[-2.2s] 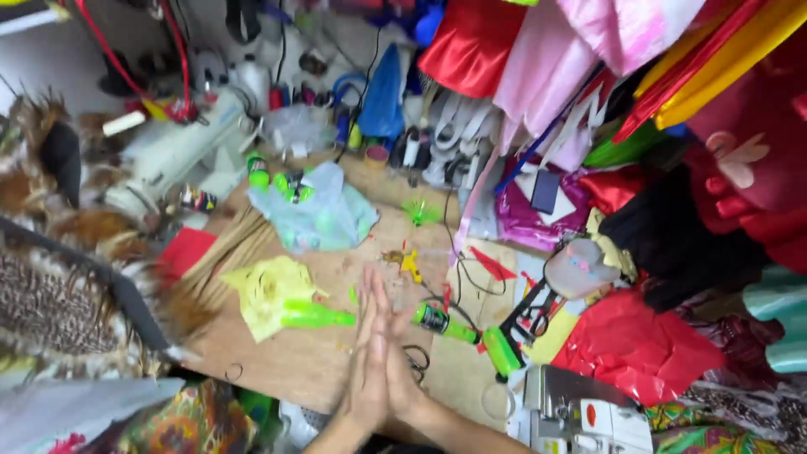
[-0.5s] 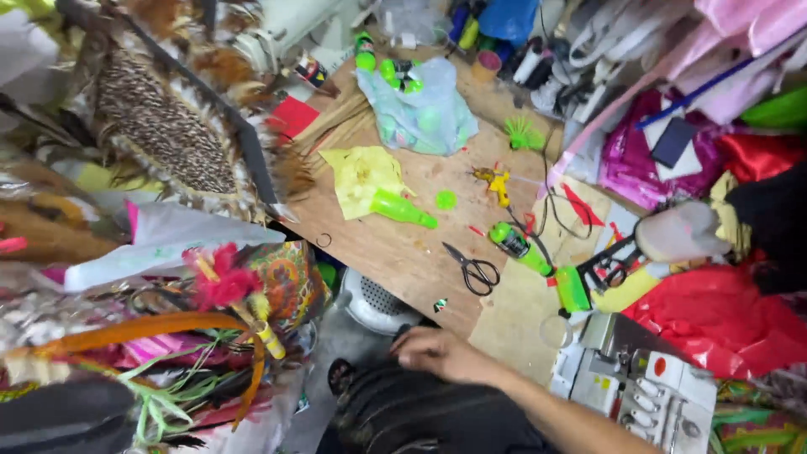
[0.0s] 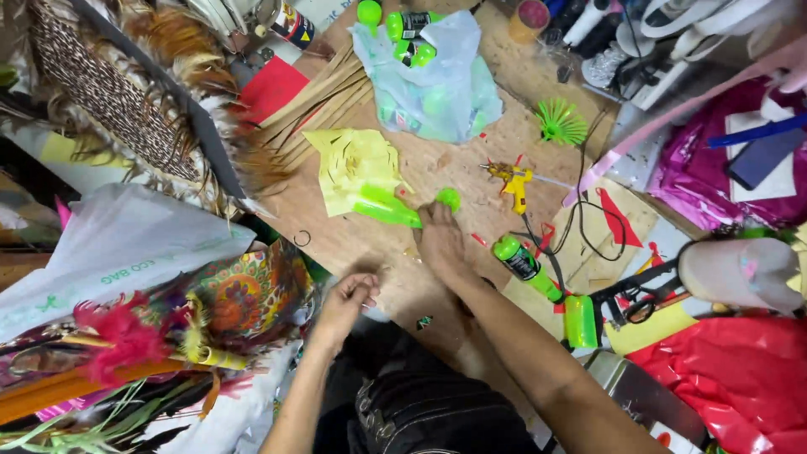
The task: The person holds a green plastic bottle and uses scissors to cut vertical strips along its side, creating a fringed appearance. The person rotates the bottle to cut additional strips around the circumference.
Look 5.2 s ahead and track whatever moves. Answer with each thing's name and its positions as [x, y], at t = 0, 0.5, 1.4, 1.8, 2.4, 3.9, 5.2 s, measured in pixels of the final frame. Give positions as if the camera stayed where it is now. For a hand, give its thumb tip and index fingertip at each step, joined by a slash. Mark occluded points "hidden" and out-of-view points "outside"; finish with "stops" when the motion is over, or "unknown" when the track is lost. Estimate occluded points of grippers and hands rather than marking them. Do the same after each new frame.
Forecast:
green plastic bottle with cut strips: [391, 208] [409, 223] [413, 223] [399, 205] [411, 180] [422, 173] [433, 184]
black scissors: [478, 277] [478, 277] [478, 277] [478, 277] [457, 257] [553, 156] [533, 183]
left hand: [370, 280]/[376, 275] [421, 251]/[399, 202] [342, 208]/[401, 197] [380, 195]/[396, 183] [392, 167]/[414, 155] [418, 166]/[420, 143] [420, 163]/[423, 156]
right hand: [415, 232]/[420, 215] [441, 248]/[432, 230] [454, 228]/[445, 219] [447, 258]/[444, 255] [467, 300]/[461, 286] [482, 208]/[497, 191] [471, 218]/[471, 211]

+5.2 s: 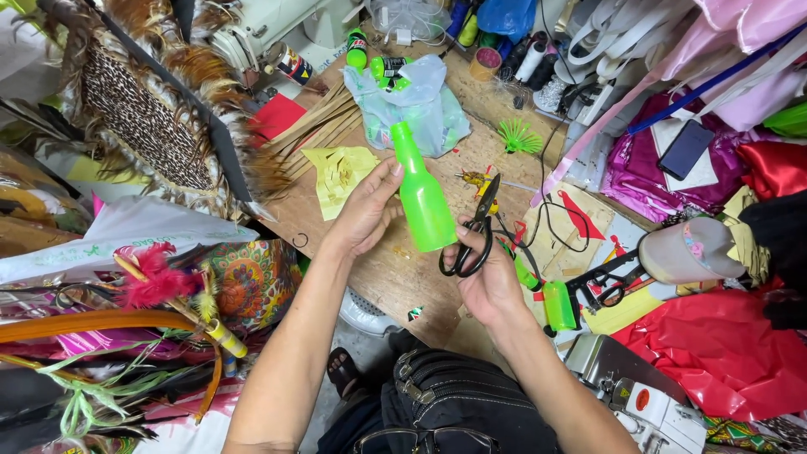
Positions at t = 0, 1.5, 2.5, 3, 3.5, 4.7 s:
green plastic bottle with cut strips: [419, 189] [427, 192] [441, 191] [438, 195] [437, 192] [431, 178]
black scissors: [478, 227] [497, 234] [499, 234] stops
left hand: [404, 167]/[412, 157] [421, 166]/[418, 153] [446, 225]/[442, 225] [441, 226]/[439, 217] [437, 220]/[436, 209] [433, 207]/[432, 196]
right hand: [457, 230]/[460, 220] [466, 234]/[478, 230] [473, 233]/[479, 229] [472, 232]/[479, 226] [472, 233]/[480, 224] [466, 233]/[490, 213]

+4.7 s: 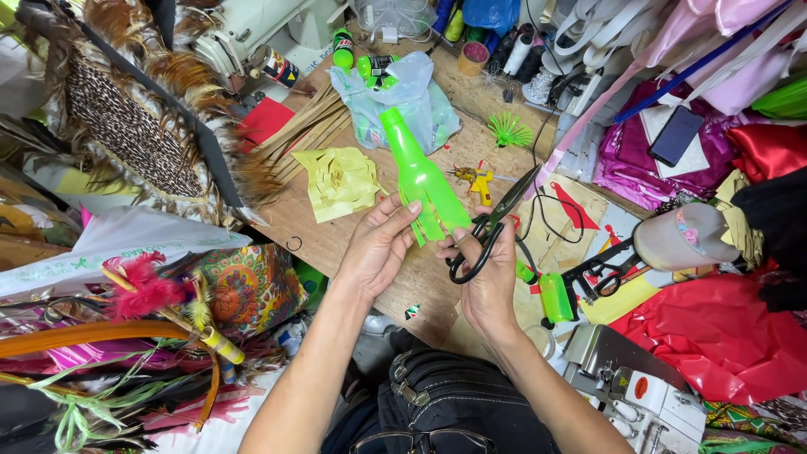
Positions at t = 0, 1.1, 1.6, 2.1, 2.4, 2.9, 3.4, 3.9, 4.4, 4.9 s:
green plastic bottle with cut strips: [419, 177] [382, 129] [396, 134] [401, 139] [404, 142] [405, 145] [409, 145] [407, 146] [405, 148] [421, 160]
black scissors: [489, 224] [448, 263] [452, 262] stops
left hand: [422, 205]/[420, 194] [388, 157]/[385, 154] [404, 165]/[401, 162] [409, 169]/[406, 164] [411, 174]/[409, 166] [409, 180]/[408, 172] [413, 182]/[410, 175] [413, 183]/[409, 173] [409, 184]/[407, 177] [423, 196]/[420, 187]
right hand: [456, 230]/[479, 209] [438, 281]/[446, 283] [439, 278]/[450, 284] [439, 278]/[449, 279] [439, 275]/[452, 280] [436, 280]/[449, 285] [438, 283]/[448, 288] [437, 284]/[454, 292] [436, 284]/[465, 299] [438, 279]/[460, 293]

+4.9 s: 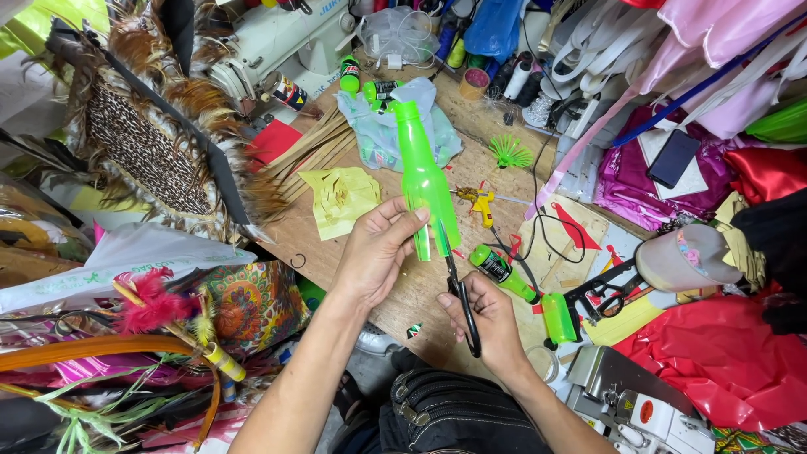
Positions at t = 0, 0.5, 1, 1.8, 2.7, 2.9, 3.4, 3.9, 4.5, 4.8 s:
green plastic bottle with cut strips: [424, 180] [432, 190] [431, 189] [444, 205] [399, 179] [421, 194] [416, 194] [396, 173] stops
black scissors: [456, 284] [457, 281] [457, 279] [461, 277] [473, 279] [500, 237] [493, 238] [450, 291] [450, 288] [452, 282]
left hand: [426, 215]/[423, 207] [433, 225]/[432, 218] [435, 216]/[430, 212] [447, 229]/[444, 225] [395, 203]/[395, 200] [412, 214]/[417, 207] [424, 219]/[425, 206] [396, 202]/[407, 182] [397, 201]/[410, 184] [404, 204]/[411, 186]
right hand: [440, 297]/[462, 311] [441, 292]/[455, 307] [440, 292]/[453, 304] [442, 287]/[454, 299] [452, 294]/[459, 296] [465, 251]/[471, 250] [453, 255]/[466, 249] [443, 313]/[436, 301] [447, 309]/[436, 307] [448, 305]/[440, 303]

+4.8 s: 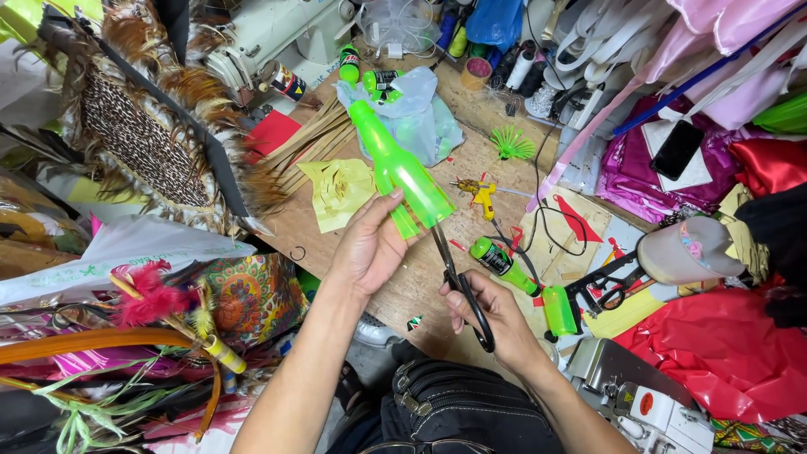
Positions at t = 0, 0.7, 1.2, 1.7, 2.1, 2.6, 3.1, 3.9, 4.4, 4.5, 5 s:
green plastic bottle with cut strips: [397, 169] [378, 174] [437, 186] [432, 195] [404, 161] [426, 166] [430, 165] [422, 165] [423, 168] stops
black scissors: [453, 275] [474, 286] [514, 241] [514, 243] [459, 287] [453, 280] [454, 278] [460, 282] [456, 282] stops
left hand: [404, 195]/[412, 178] [391, 203]/[401, 206] [431, 239]/[423, 226] [441, 237]/[441, 232] [400, 199]/[408, 200] [418, 206]/[425, 205] [428, 220]/[428, 210] [414, 210]/[419, 208] [410, 213]/[414, 210] [409, 214]/[414, 211] [414, 225]/[413, 212]
right hand: [448, 298]/[440, 296] [455, 308]/[460, 311] [472, 243]/[479, 242] [467, 248]/[475, 245] [446, 308]/[441, 300] [443, 299]/[437, 296] [442, 296]/[437, 289] [449, 303]/[442, 296] [443, 308]/[441, 301] [442, 308]/[441, 301] [441, 306]/[450, 296]

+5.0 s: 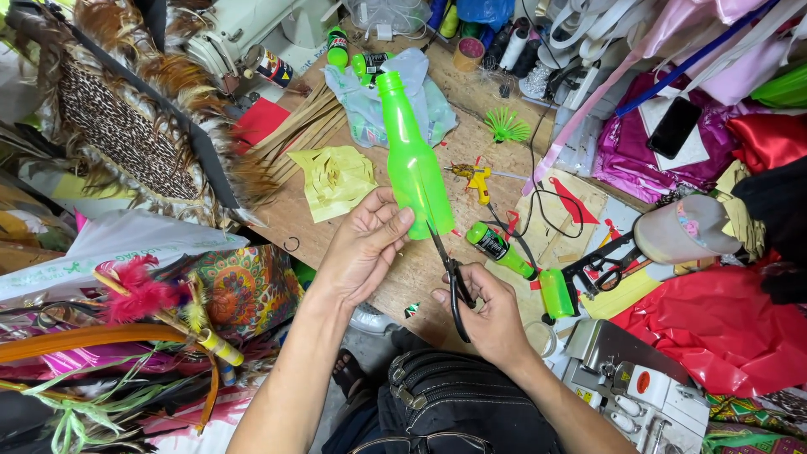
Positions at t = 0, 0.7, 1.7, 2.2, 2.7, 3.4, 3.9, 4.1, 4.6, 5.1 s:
green plastic bottle with cut strips: [412, 159] [406, 159] [408, 156] [415, 160] [422, 167] [431, 176] [437, 190] [435, 188] [444, 194] [446, 198]
left hand: [407, 212]/[405, 199] [417, 214]/[409, 204] [419, 213]/[412, 198] [424, 215]/[418, 201] [429, 221]/[424, 208] [422, 214]/[421, 203] [431, 221]/[430, 216] [432, 218]/[431, 213] [440, 225]/[437, 219] [443, 232]/[442, 222]
right hand: [437, 293]/[445, 283] [438, 299]/[441, 288] [440, 299]/[442, 291] [442, 297]/[443, 296] [441, 295]/[440, 296] [442, 294]/[447, 296] [444, 294]/[445, 292] [443, 293]/[444, 293] [446, 285]/[447, 293] [449, 277]/[451, 291]

